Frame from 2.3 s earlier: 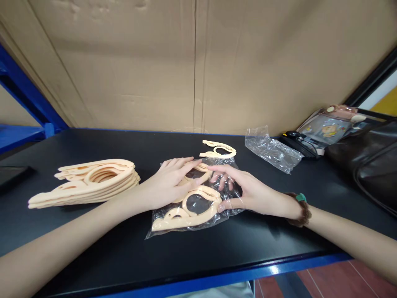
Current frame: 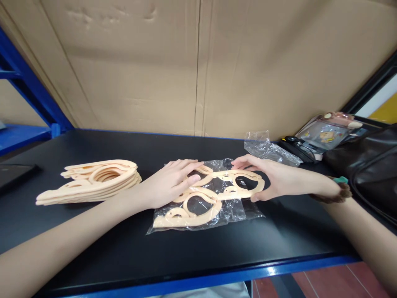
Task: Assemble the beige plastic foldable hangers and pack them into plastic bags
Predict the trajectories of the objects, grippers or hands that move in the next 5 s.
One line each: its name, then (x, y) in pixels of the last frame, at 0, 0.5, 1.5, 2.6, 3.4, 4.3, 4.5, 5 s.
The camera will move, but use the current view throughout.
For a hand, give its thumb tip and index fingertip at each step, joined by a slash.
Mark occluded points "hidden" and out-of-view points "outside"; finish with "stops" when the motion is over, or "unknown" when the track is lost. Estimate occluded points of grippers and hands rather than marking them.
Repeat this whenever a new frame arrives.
clear plastic bag with beige hangers: (203, 196) (199, 196) (203, 197) (202, 196) (199, 190) (192, 185) stops
beige folded hanger: (240, 184) (216, 181) (204, 183) (198, 182) hidden hidden (192, 176) (193, 178)
left hand: (199, 177)/(205, 166) (199, 173)/(204, 164) (208, 193)/(211, 170) (206, 193)/(209, 172) (205, 189)/(213, 180) (215, 207)/(227, 194) (215, 215)/(220, 215) (217, 220)/(229, 223)
right hand: (252, 200)/(233, 169) (225, 199)/(219, 166) (228, 185)/(223, 162) (233, 182)/(225, 149) (231, 175)/(226, 160) (222, 210)/(207, 191) (222, 213)/(209, 172) (221, 185)/(210, 162)

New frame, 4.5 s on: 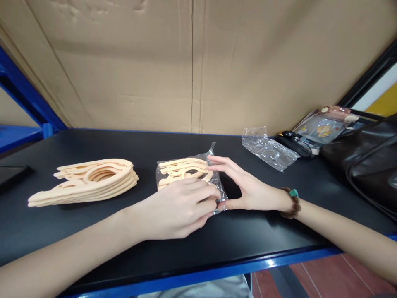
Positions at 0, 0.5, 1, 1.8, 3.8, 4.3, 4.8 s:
clear plastic bag with beige hangers: (189, 180) (190, 181) (194, 189) (182, 152) (173, 140) stops
beige folded hanger: (187, 173) (188, 176) (192, 181) hidden hidden hidden hidden
stack of beige folded hangers: (91, 181) (91, 181) (91, 181) (91, 181) hidden hidden (216, 141)
clear plastic bag: (267, 150) (267, 150) (267, 150) (267, 150) (265, 148) (281, 167) (208, 178)
left hand: (211, 211)/(217, 211) (214, 216)/(226, 219) (221, 244)/(231, 237) (188, 166)/(204, 155) unknown
right hand: (219, 209)/(205, 169) (218, 182)/(207, 159) (214, 181)/(203, 168) (218, 169)/(212, 149) (247, 147)/(247, 141) (265, 168)/(262, 161) (234, 202)/(218, 182)

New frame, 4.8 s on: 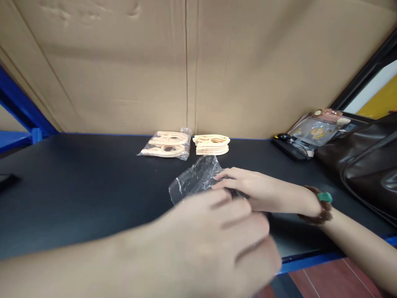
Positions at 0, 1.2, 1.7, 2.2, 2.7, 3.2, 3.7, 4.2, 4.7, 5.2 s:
clear plastic bag: (202, 184) (192, 195) (195, 210) (196, 208) (204, 223) (203, 193) (198, 197) (197, 202) (197, 203) (196, 208)
beige folded hanger: hidden hidden hidden hidden hidden hidden (210, 138) (213, 136) (259, 171) (227, 178)
left hand: (259, 248)/(263, 233) (194, 205)/(195, 174) (205, 220)/(204, 180) (201, 211)/(206, 173) (217, 239)/(222, 185) (194, 202)/(198, 165) (176, 165)/(181, 158) (173, 168)/(177, 168) stops
right hand: (229, 209)/(212, 188) (218, 203)/(208, 198) (209, 228)/(195, 207) (204, 231)/(185, 200) (201, 261)/(183, 211) (235, 161)/(226, 163) (219, 146)/(216, 129) (217, 145)/(215, 129) (262, 182)/(256, 160) (232, 191)/(229, 166)

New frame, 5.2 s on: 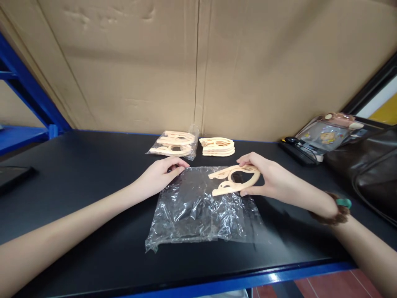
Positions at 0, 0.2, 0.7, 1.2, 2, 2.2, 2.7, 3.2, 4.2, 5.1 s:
clear plastic bag: (205, 208) (204, 210) (209, 208) (209, 208) (211, 212) (205, 215) (195, 216) (205, 227) (205, 211) (204, 210)
beige folded hanger: (236, 179) (228, 182) (217, 183) (209, 183) (208, 186) (204, 187) (193, 198) (197, 197) (201, 187) (202, 185)
left hand: (185, 168)/(188, 169) (187, 168)/(189, 171) (188, 169)/(191, 172) (189, 169)/(192, 169) (190, 167)/(192, 172) (192, 169)/(195, 173) (196, 171)/(200, 177) (180, 176)/(181, 177) (191, 189)/(189, 162) (187, 191)/(186, 169)
right hand: (240, 193)/(238, 168) (235, 193)/(232, 168) (226, 196)/(223, 166) (222, 191)/(227, 159) (231, 192)/(220, 183) (225, 193)/(220, 183) (223, 218)/(212, 181) (227, 205)/(211, 197) (223, 199)/(218, 192) (224, 195)/(228, 197)

